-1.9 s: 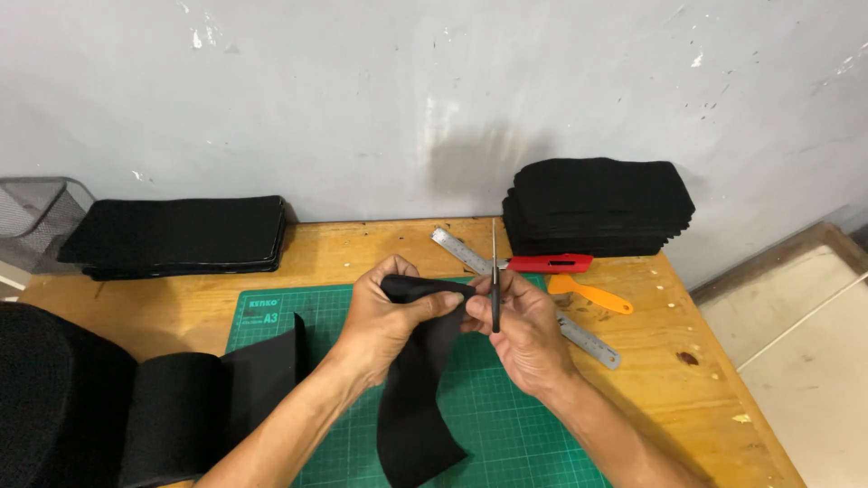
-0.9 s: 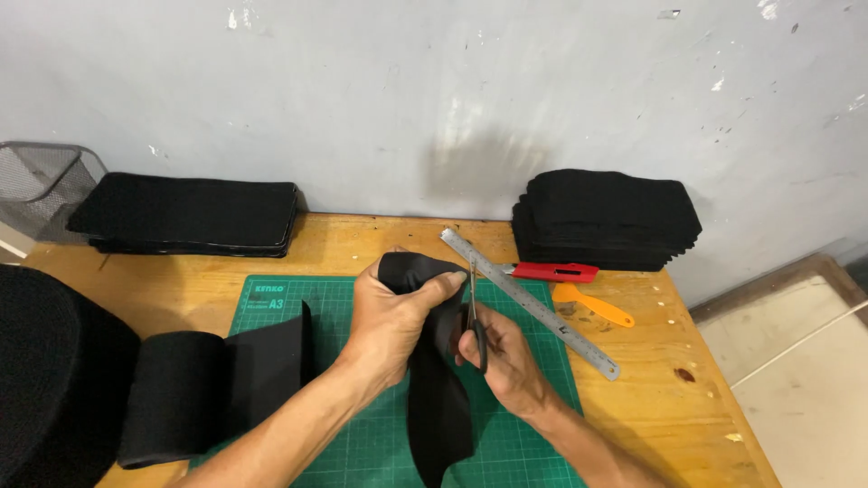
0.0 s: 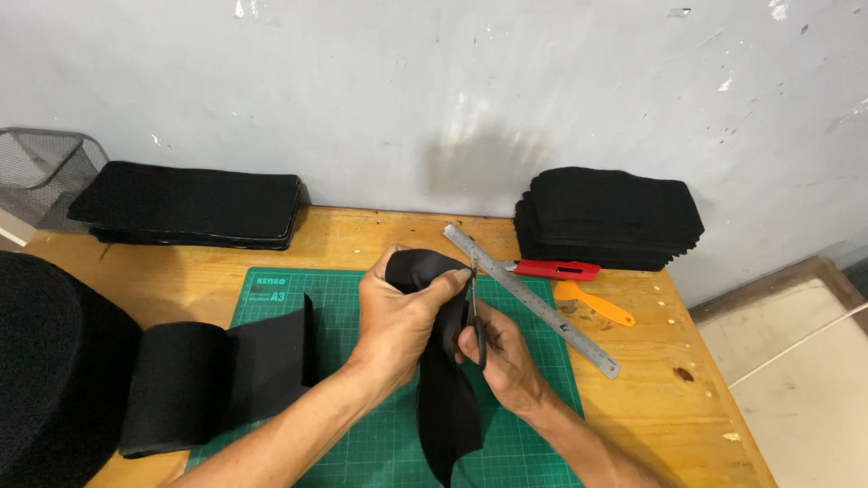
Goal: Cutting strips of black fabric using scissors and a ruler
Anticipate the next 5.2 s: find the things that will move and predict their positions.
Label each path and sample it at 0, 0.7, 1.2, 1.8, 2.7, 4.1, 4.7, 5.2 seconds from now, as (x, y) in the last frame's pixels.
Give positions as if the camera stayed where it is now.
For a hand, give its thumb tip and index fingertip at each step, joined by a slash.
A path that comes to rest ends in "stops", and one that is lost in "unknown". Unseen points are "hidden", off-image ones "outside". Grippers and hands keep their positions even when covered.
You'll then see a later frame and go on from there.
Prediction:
black fabric strip: (439, 366) (437, 363) (432, 361) (427, 360) (405, 354) (392, 353) stops
left hand: (464, 271)/(435, 272) (462, 272)/(433, 273) (458, 271)/(428, 270) (460, 273)/(430, 271) (456, 274)/(432, 263) (453, 280)/(427, 269) (451, 280)/(425, 264) (446, 279)/(427, 266)
right hand: (463, 332)/(450, 335) (462, 333)/(453, 342) (460, 332)/(466, 348) (462, 334)/(470, 350) (465, 339)/(461, 356) (462, 340)/(468, 359) (458, 341)/(465, 358) (452, 337)/(458, 360)

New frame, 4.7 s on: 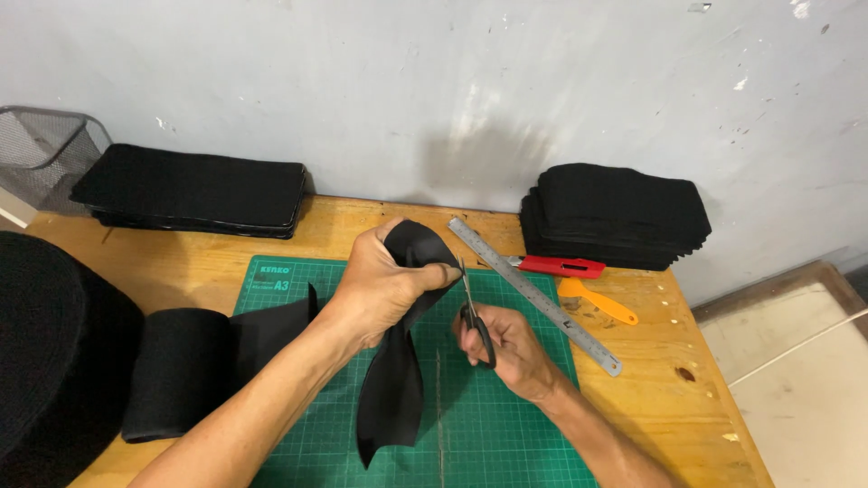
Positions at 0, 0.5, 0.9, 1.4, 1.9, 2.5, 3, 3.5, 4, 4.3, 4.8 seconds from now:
black fabric strip: (396, 344) (393, 345) (392, 343) (399, 336) (430, 347) (410, 344) stops
black-handled scissors: (472, 309) (470, 309) (471, 310) (492, 283) (527, 267) (485, 305) (479, 305) stops
left hand: (459, 274)/(434, 257) (454, 272)/(436, 259) (456, 272)/(440, 257) (455, 259)/(435, 252) (472, 270)/(452, 262) (471, 266)/(448, 257) stops
right hand: (464, 335)/(470, 352) (458, 331)/(463, 354) (456, 330)/(462, 352) (477, 299)/(480, 321) (511, 279)/(499, 295) (475, 325)/(475, 341) (468, 324)/(470, 344) (466, 322)/(469, 342) stops

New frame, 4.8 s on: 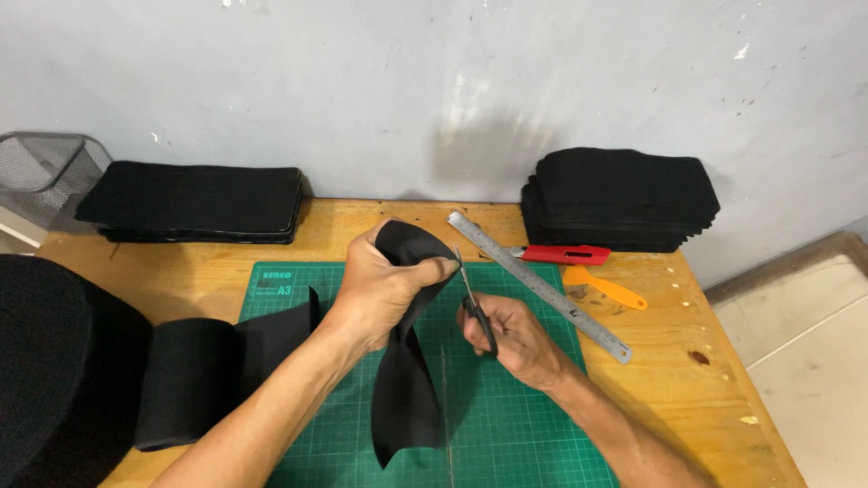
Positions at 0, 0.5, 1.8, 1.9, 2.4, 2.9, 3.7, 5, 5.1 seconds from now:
black fabric strip: (403, 344) (397, 345) (427, 386) (432, 395) (456, 234) (471, 273) (408, 266) (350, 282) (347, 285)
black-handled scissors: (472, 300) (473, 304) (510, 260) (499, 268) (541, 239) (519, 255) (531, 254) (486, 294) (483, 295)
left hand: (459, 263)/(437, 253) (460, 267)/(439, 251) (482, 314)/(469, 317) (484, 327)/(468, 330) (500, 359)/(504, 278) (495, 302)/(434, 251) (472, 270)/(459, 265) (444, 238)/(417, 250) (447, 239)/(417, 248)
right hand: (458, 321)/(468, 342) (463, 323)/(469, 347) (490, 294)/(511, 260) (481, 302)/(499, 266) (527, 262)/(550, 245) (508, 280)/(541, 257) (503, 273)/(536, 251) (463, 319)/(482, 336) (464, 321)/(483, 337)

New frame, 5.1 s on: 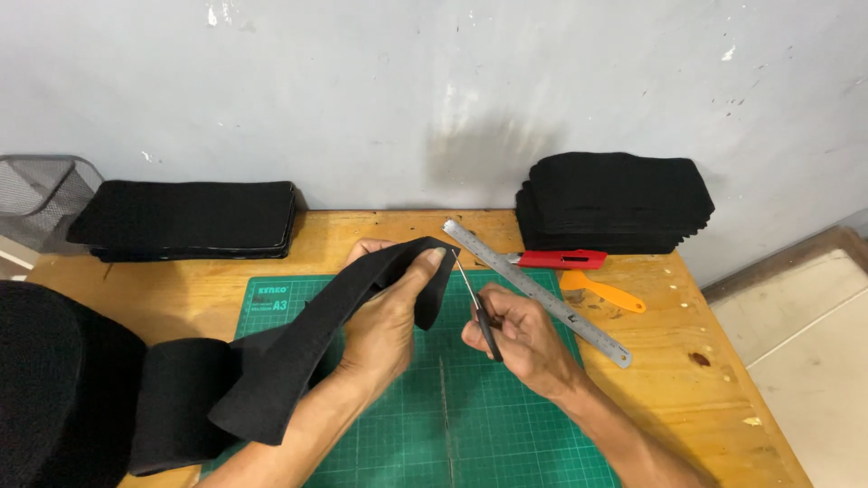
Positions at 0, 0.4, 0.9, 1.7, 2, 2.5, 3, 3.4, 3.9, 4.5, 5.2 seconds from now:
black fabric strip: (339, 298) (343, 303) (343, 305) (376, 323) (371, 325) (375, 327) (370, 326) (368, 325) (369, 324) (365, 322) (353, 309)
left hand: (439, 249)/(409, 259) (444, 254)/(416, 261) (443, 256)/(415, 263) (470, 276)/(430, 284) (469, 277)/(427, 285) (473, 279)/(435, 292) (470, 277)/(426, 287) (468, 275)/(427, 287) (472, 278)/(431, 292) (472, 276)/(432, 285) (465, 270)/(429, 276)
right hand: (458, 331)/(479, 346) (456, 325)/(476, 348) (455, 326)/(474, 350) (468, 338)/(448, 320) (470, 339)/(447, 321) (469, 338)/(448, 319) (474, 339)/(466, 351) (469, 338)/(473, 356) (472, 339)/(475, 351) (474, 341)/(493, 358) (473, 338)/(496, 357)

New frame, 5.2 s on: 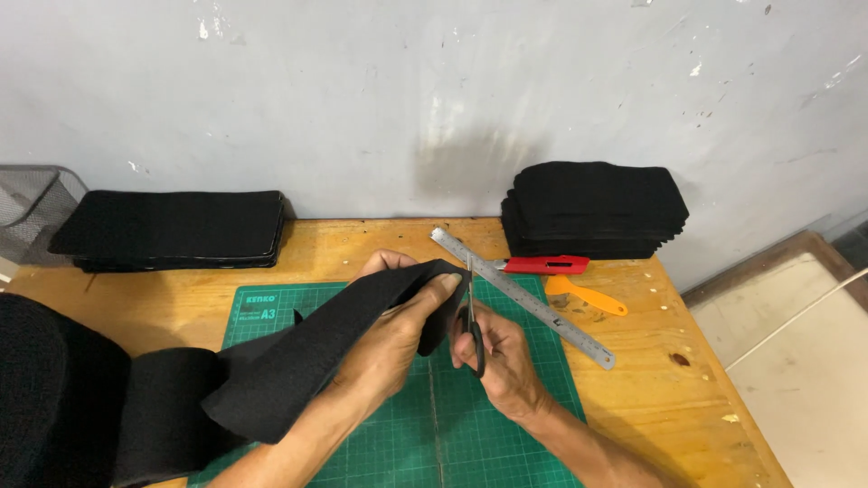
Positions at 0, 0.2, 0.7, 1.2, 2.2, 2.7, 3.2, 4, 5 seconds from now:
black fabric strip: (342, 314) (337, 312) (321, 296) (312, 283) (300, 268) (297, 263) (302, 263) (301, 272) (376, 305)
black-handled scissors: (472, 316) (471, 317) (467, 316) (463, 314) (454, 324) (451, 323) (449, 324) (467, 303) (519, 260)
left hand: (451, 275)/(417, 281) (449, 276)/(415, 282) (445, 275)/(405, 276) (439, 275)/(399, 265) (428, 287)/(391, 275) (420, 290)/(416, 294) (423, 294)/(423, 293) (422, 268)/(381, 266) (479, 303)/(470, 304)
right hand: (460, 340)/(483, 359) (460, 342)/(466, 360) (456, 342)/(478, 360) (455, 342)/(464, 363) (448, 354)/(460, 371) (443, 351)/(463, 373) (442, 355)/(461, 371) (459, 328)/(458, 350) (496, 287)/(510, 270)

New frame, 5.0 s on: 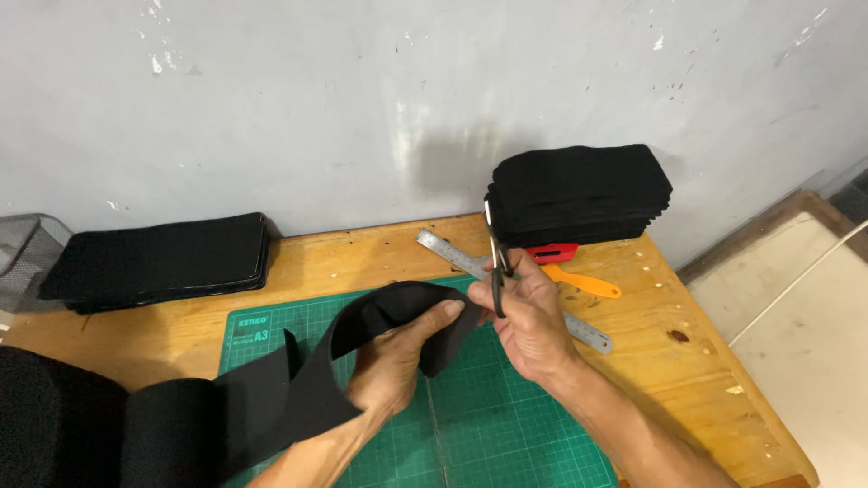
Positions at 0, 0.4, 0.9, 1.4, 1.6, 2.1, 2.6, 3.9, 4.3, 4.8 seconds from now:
black fabric strip: (355, 319) (327, 313) (365, 332) (347, 301) (350, 304) (362, 290) (357, 267) (333, 288) stops
black-handled scissors: (495, 258) (467, 288) (466, 291) (504, 257) (500, 259) (487, 272) (459, 302) (439, 318) (433, 319) (432, 315)
left hand: (458, 305)/(449, 307) (400, 266)/(397, 267) (421, 281)/(441, 284) (412, 284)/(397, 274) (410, 287)/(390, 274) (426, 289)/(408, 260) (437, 289)/(424, 286) (416, 284)/(422, 276) stops
right hand: (475, 287)/(488, 268) (458, 315)/(461, 330) (442, 324)/(460, 305) (474, 285)/(493, 271) (472, 287)/(491, 273) (461, 299)/(483, 286) (435, 333)/(459, 318) (431, 346)/(436, 352) (421, 344)/(432, 356) (419, 338)/(428, 351)

